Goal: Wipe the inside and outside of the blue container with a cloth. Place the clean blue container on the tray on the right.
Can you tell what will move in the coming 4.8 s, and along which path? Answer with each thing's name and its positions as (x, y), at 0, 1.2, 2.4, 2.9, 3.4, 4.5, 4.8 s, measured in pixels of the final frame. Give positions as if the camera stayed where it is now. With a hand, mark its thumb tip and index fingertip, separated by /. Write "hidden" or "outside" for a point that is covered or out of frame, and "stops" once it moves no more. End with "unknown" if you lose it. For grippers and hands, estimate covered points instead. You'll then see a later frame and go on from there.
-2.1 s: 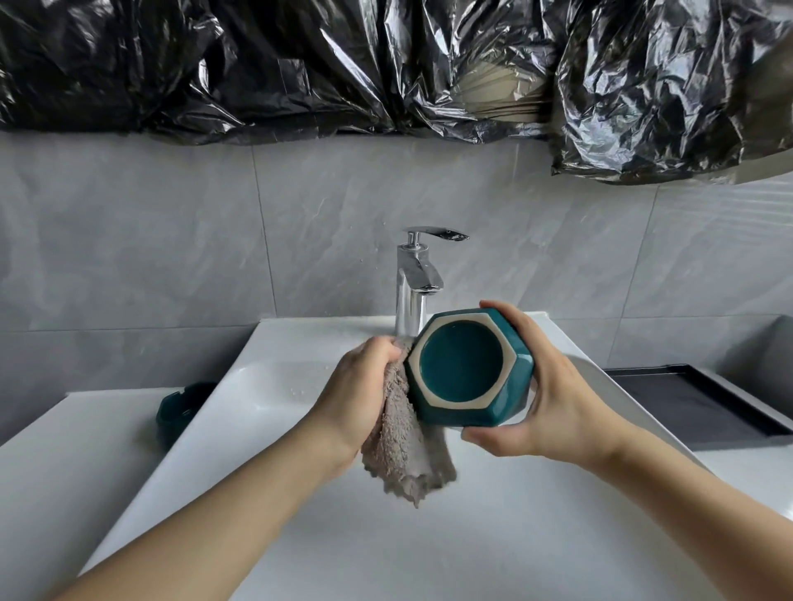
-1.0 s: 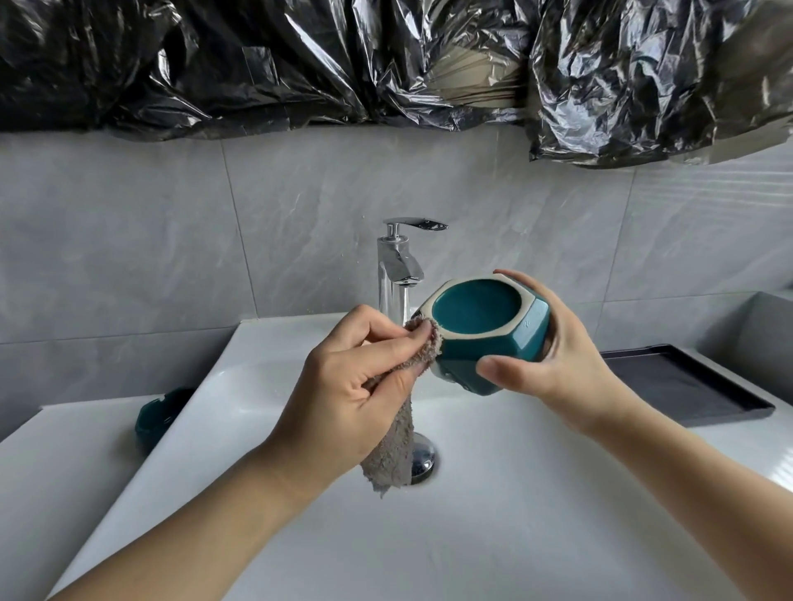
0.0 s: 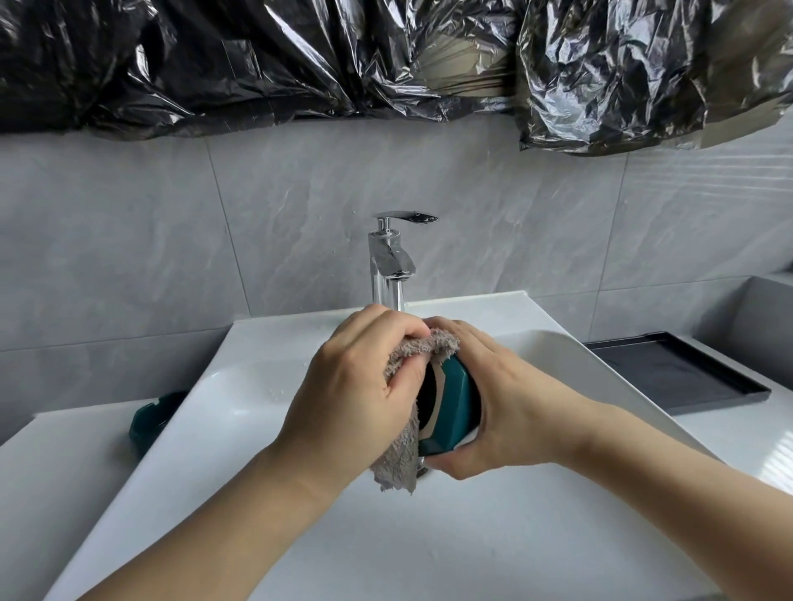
teal hexagonal ceramic container: (446, 401) (527, 357) outside (541, 321) (786, 109) (598, 358) (606, 349)
gray-brown cloth: (404, 415) (423, 453) outside stops
left hand: (413, 350)/(420, 336) (467, 352)/(469, 360) unknown
right hand: (422, 462)/(411, 330) (499, 460)/(521, 268) unknown

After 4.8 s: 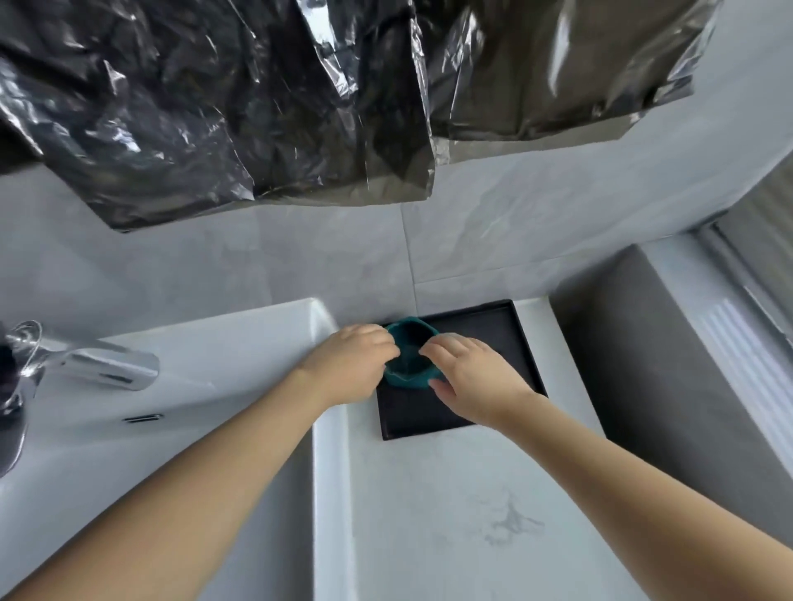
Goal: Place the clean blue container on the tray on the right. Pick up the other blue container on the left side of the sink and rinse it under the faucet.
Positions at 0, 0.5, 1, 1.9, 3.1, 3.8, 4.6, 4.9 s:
teal hexagonal ceramic container: outside outside outside outside (107, 560) (121, 470) (102, 459) (77, 466)
chrome faucet lever: (15, 345) (15, 345) (15, 345) (15, 345) (15, 345) (1, 339) outside outside
left hand: (376, 364)/(393, 358) (233, 485)/(232, 450) outside outside outside (0, 357)/outside (42, 474)/(63, 457) (15, 478)/(23, 453)
right hand: (435, 382)/(427, 354) (303, 502)/(320, 442) outside outside (88, 586)/(120, 597) (112, 493)/(129, 511) (86, 484)/(100, 471) (96, 487)/(115, 470)

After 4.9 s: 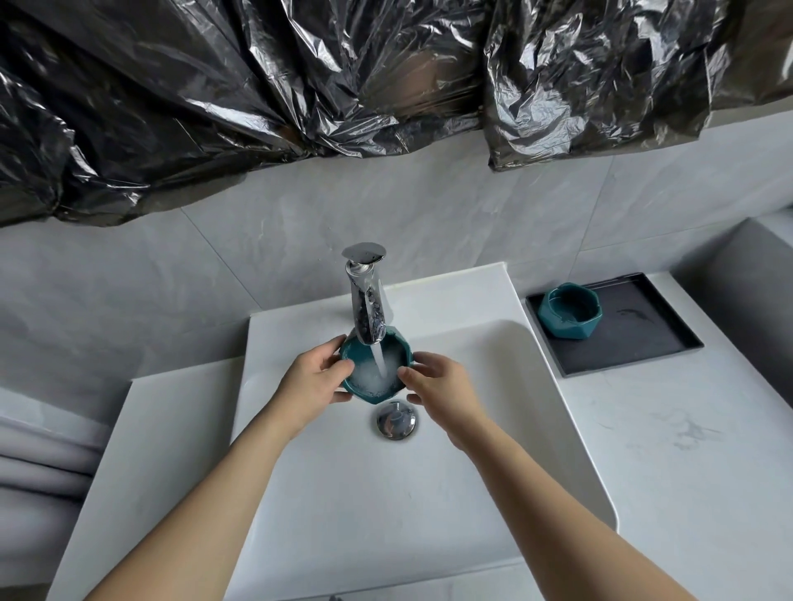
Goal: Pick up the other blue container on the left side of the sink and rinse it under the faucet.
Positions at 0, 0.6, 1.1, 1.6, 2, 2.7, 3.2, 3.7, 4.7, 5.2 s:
teal hexagonal ceramic container: (375, 364) (378, 406) (407, 409) (417, 376) (407, 382) (400, 393) (386, 373) (380, 387) stops
left hand: (352, 362)/(365, 340) (351, 398)/(363, 400) (378, 404)/(388, 411) (392, 381)/(399, 381) (389, 376)/(392, 394) (385, 408)/(394, 366) (367, 388)/(366, 359) (363, 403)/(366, 364) (374, 401)/(372, 363) (381, 399)/(377, 356)
right hand: (404, 372)/(403, 367) (411, 412)/(412, 426) (446, 408)/(466, 419) (435, 404)/(445, 367) (429, 419)/(431, 390) (403, 423)/(413, 402) (392, 398)/(406, 368) (387, 402)/(398, 366) (393, 401)/(403, 375) (395, 400)/(402, 377)

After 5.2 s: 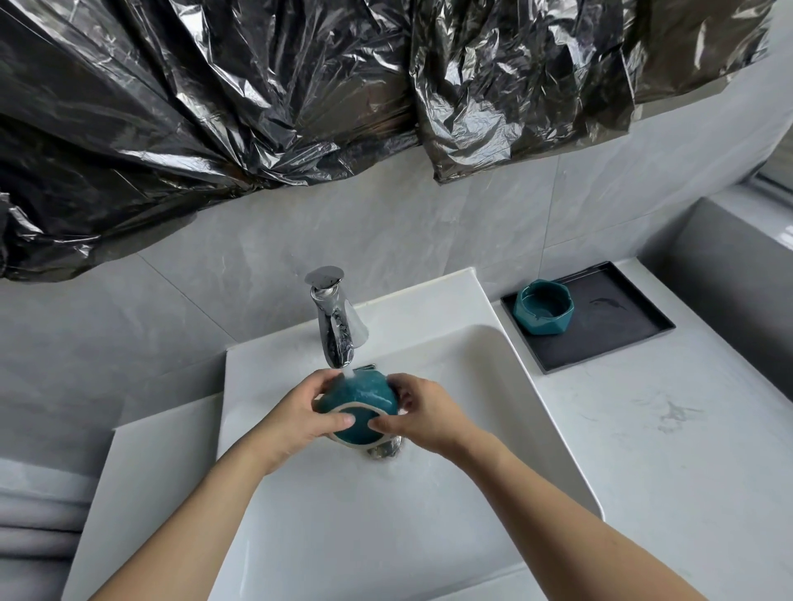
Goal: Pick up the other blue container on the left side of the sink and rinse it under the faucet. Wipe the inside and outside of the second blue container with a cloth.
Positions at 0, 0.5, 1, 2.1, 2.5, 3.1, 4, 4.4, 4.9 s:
teal hexagonal ceramic container: (358, 408) (360, 400) (355, 409) (369, 394) (388, 427) (341, 477) (391, 481) (396, 510) (400, 511)
gray-brown cloth: hidden hidden hidden hidden hidden outside outside outside (381, 460)
chrome faucet lever: (325, 276) (325, 276) (325, 276) (339, 288) stops
left hand: (358, 421)/(351, 378) (350, 414)/(352, 384) (343, 413)/(351, 407) (327, 335)/(336, 287) (364, 482)/(357, 415) (322, 514)/(332, 464) (356, 546)/(359, 516) outside (375, 558)/(374, 541)
right hand: (371, 420)/(379, 396) (374, 411)/(375, 380) (364, 395)/(367, 372) (387, 377)/(389, 388) (405, 404)/(412, 417) (366, 503)/(365, 418) (415, 482)/(401, 440) (421, 518)/(412, 469) (418, 512)/(405, 471)

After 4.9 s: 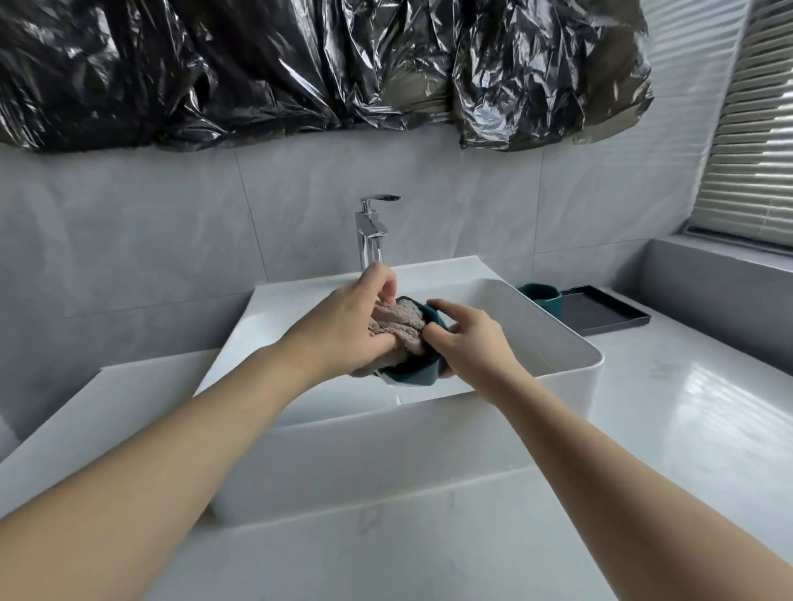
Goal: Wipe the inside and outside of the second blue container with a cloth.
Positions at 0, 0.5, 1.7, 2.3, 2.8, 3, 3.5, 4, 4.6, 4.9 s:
teal hexagonal ceramic container: (413, 343) (405, 338) (382, 318) (392, 317) (395, 316) (394, 312) (382, 303) (393, 311) (400, 308) (406, 311)
gray-brown cloth: (394, 331) (386, 329) (376, 326) (391, 316) (389, 308) (391, 304) (387, 293) (397, 294) (409, 305) (410, 303)
left hand: (393, 334)/(398, 302) (378, 319)/(367, 297) (367, 317)/(359, 303) (369, 312)/(374, 309) (392, 314)/(388, 328) (405, 339)/(405, 322) (372, 340)/(372, 320) (390, 334)/(383, 308) (381, 338)/(386, 320) (385, 342)/(390, 319)
right hand: (432, 330)/(422, 305) (420, 317)/(410, 304) (384, 296)/(375, 289) (394, 291)/(384, 292) (394, 287)/(387, 296) (402, 284)/(398, 295) (396, 272)/(391, 283) (401, 308)/(399, 288) (402, 307)/(415, 285) (411, 298)/(414, 283)

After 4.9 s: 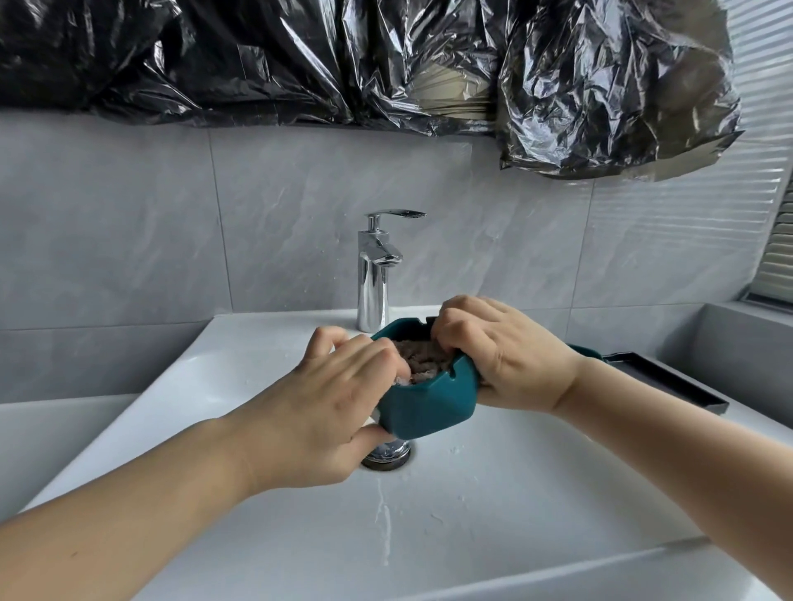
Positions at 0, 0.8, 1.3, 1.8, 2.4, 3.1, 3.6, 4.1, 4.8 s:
teal hexagonal ceramic container: (425, 378) (424, 381) (426, 383) (432, 400) (431, 398) (439, 402) (429, 397) (427, 400) (435, 394)
gray-brown cloth: (423, 359) (422, 365) (430, 374) (432, 384) (434, 382) (435, 385) (438, 391) (439, 388) (438, 372)
left hand: (387, 427)/(399, 390) (406, 422)/(411, 386) (388, 435)/(400, 401) (425, 448)/(416, 412) (404, 434)/(414, 406) (425, 446)/(422, 409) (393, 438)/(402, 417) (418, 460)/(411, 417) (412, 443)/(420, 406)
right hand: (431, 357)/(441, 336) (437, 388)/(436, 348) (437, 375)/(439, 342) (436, 401)/(438, 367) (455, 419)/(446, 369) (447, 397)/(453, 372) (444, 383)/(455, 364) (437, 394)/(441, 368) (441, 403)/(438, 348)

